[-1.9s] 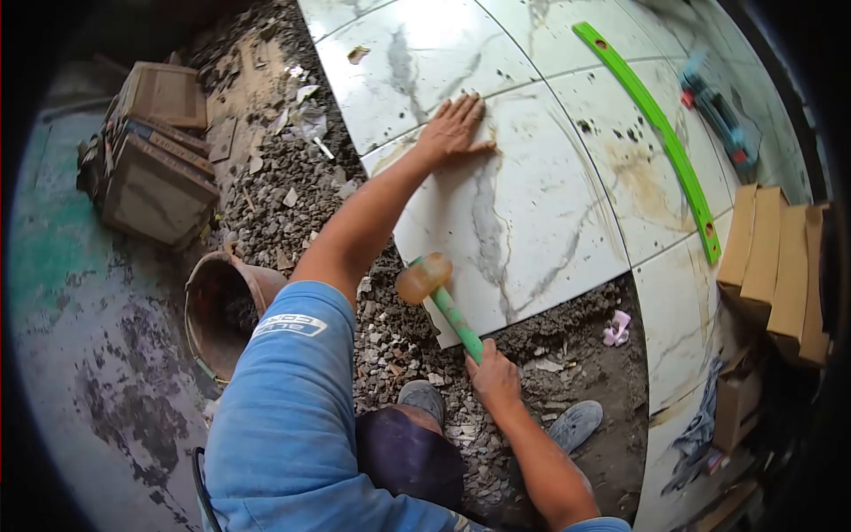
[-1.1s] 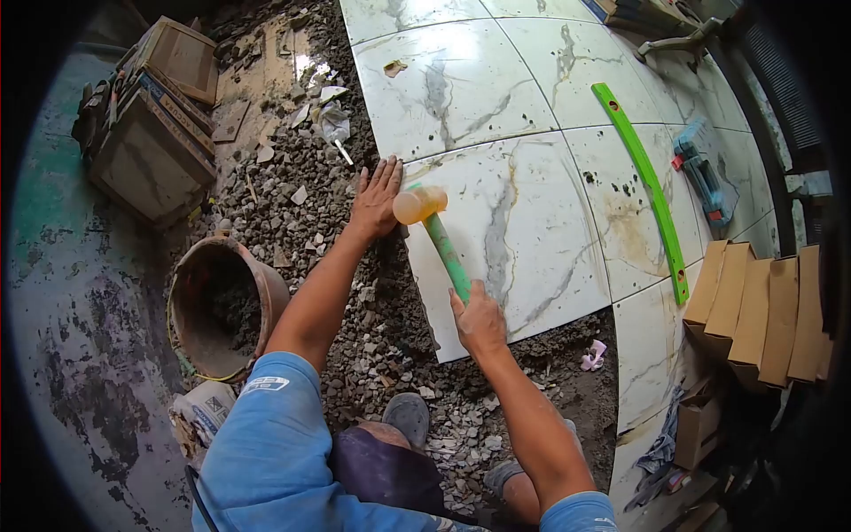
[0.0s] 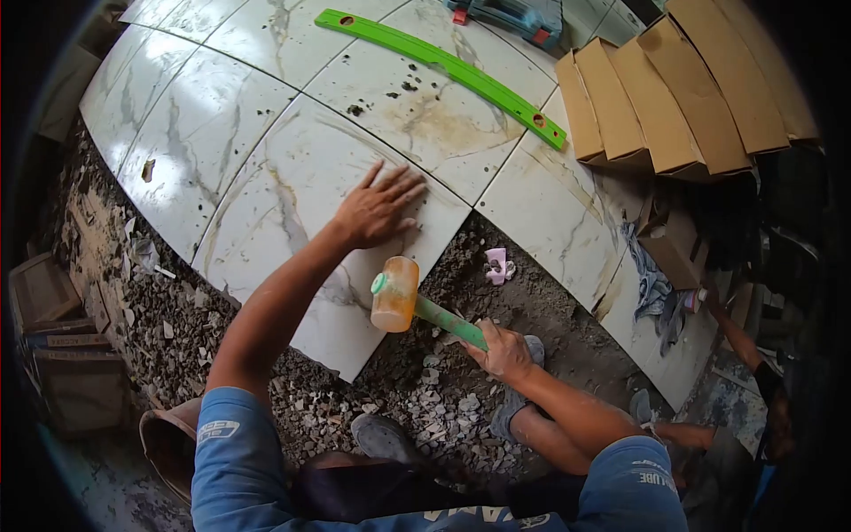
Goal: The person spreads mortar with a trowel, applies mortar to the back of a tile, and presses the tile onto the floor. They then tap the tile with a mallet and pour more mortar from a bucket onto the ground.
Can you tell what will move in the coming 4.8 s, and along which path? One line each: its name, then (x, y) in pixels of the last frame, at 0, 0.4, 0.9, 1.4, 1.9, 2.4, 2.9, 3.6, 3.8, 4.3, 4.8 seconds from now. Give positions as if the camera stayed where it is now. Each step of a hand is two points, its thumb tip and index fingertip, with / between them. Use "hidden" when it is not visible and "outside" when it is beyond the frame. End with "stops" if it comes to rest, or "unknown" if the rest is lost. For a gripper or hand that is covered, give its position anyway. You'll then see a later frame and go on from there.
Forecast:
rubber mallet with green handle: (429, 311) (454, 330) (490, 299) (459, 285) (460, 288) (411, 234) (277, 213) (362, 212) (345, 189) (394, 272) (503, 261)
left hand: (411, 219)/(418, 181) (460, 232)/(470, 192) (429, 277)/(429, 226) (413, 292)/(414, 251) (414, 290)/(413, 252) (259, 237)/(206, 221) (264, 256)/(202, 227) (291, 175)/(246, 150) (285, 161)/(249, 142) (327, 156)/(307, 125) (450, 221)/(435, 172)
right hand: (465, 344)/(480, 328) (485, 360)/(500, 346) (471, 324)/(449, 334) (451, 299)/(428, 313) (455, 305)/(434, 319) (408, 281)/(403, 295) (282, 246)/(296, 264) (361, 268)/(377, 281) (346, 247)/(371, 254) (408, 330)/(425, 321) (490, 318)/(497, 323)

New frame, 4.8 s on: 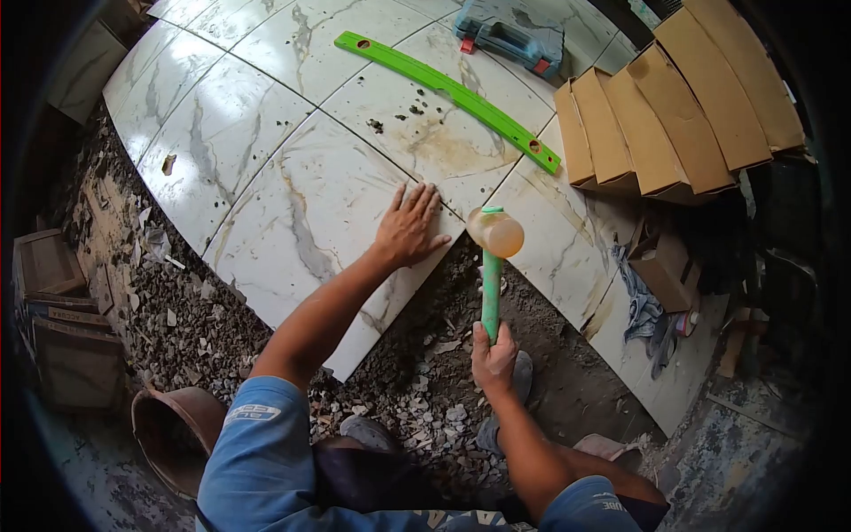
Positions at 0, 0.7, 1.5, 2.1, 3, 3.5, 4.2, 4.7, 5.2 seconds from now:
rubber mallet with green handle: (492, 273) (367, 245) (298, 247) (512, 283) (548, 255) (560, 251) (566, 267) stops
left hand: (446, 235)/(434, 190) (271, 256)/(221, 216) (258, 285)/(213, 230) (266, 283)/(232, 217) (469, 250)/(461, 207) (352, 238)/(336, 246) outside (186, 502)/(193, 505) (190, 490)/(192, 492)
right hand: (477, 324)/(484, 331) (385, 297)/(404, 283) (332, 282)/(351, 268) (547, 325)/(561, 309) (564, 290)/(573, 284) (570, 288)/(583, 271) (485, 422)/(488, 368) outside/(541, 521) (594, 523)/(610, 499)

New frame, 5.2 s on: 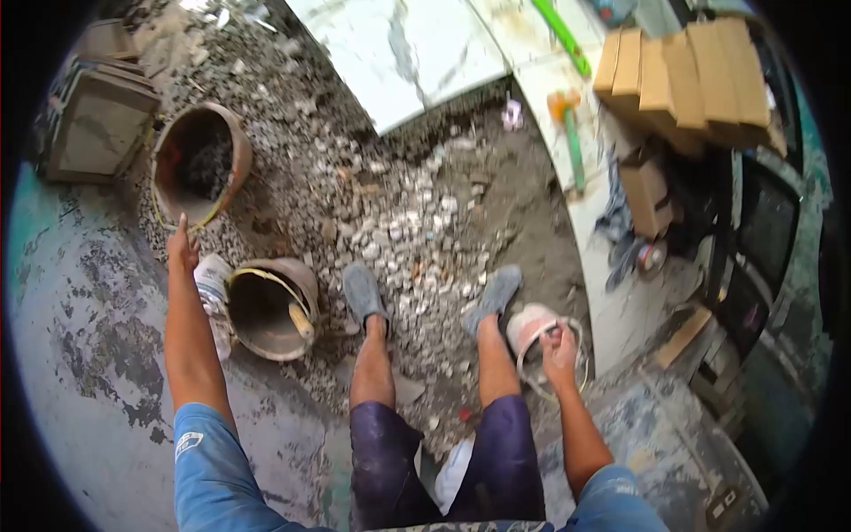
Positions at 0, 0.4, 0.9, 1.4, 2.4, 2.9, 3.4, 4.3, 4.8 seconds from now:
left hand: (184, 214)/(178, 229) (237, 296)/(210, 274) (255, 424)/(217, 394) (367, 454)/(315, 427) (401, 434)/(272, 325) (375, 486)/(290, 447) (347, 502)/(285, 483) (399, 460)/(382, 467) (172, 239)/(165, 261)
right hand: (543, 336)/(559, 321) (535, 373)/(548, 363) (581, 358)/(593, 342) (631, 363)/(635, 354) (713, 375)/(707, 365) (711, 356)/(707, 346) (751, 310)/(746, 296) (666, 176)/(659, 169) (643, 346)/(648, 351)

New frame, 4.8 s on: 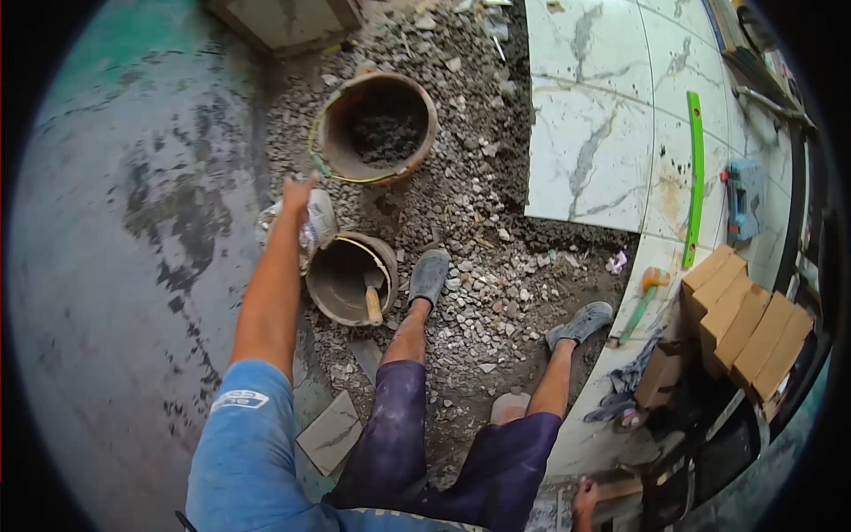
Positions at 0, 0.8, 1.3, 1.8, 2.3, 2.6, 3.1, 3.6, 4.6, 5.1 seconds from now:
orange bucket with yellow handle: (378, 128) (486, 313) (563, 461) (585, 318) (531, 366) (536, 351) (545, 316) (621, 240) hidden hidden
left hand: (317, 175)/(291, 179) (478, 318)/(462, 316) (608, 493)/(603, 469) (584, 311)/(573, 299) (508, 346)/(503, 348) (504, 322)/(498, 321) (512, 366)/(525, 358) (559, 328)/(601, 304) (434, 373)/(412, 337) (398, 383)/(402, 359)
right hand: (583, 477)/(583, 482) (514, 473)/(505, 459) (581, 437)/(568, 413) (624, 364)/(621, 356) (577, 403)/(577, 388) (572, 390)/(581, 386) (596, 405)/(584, 382) (614, 294)/(625, 290) (675, 126)/(676, 144) (563, 417)/(573, 421)

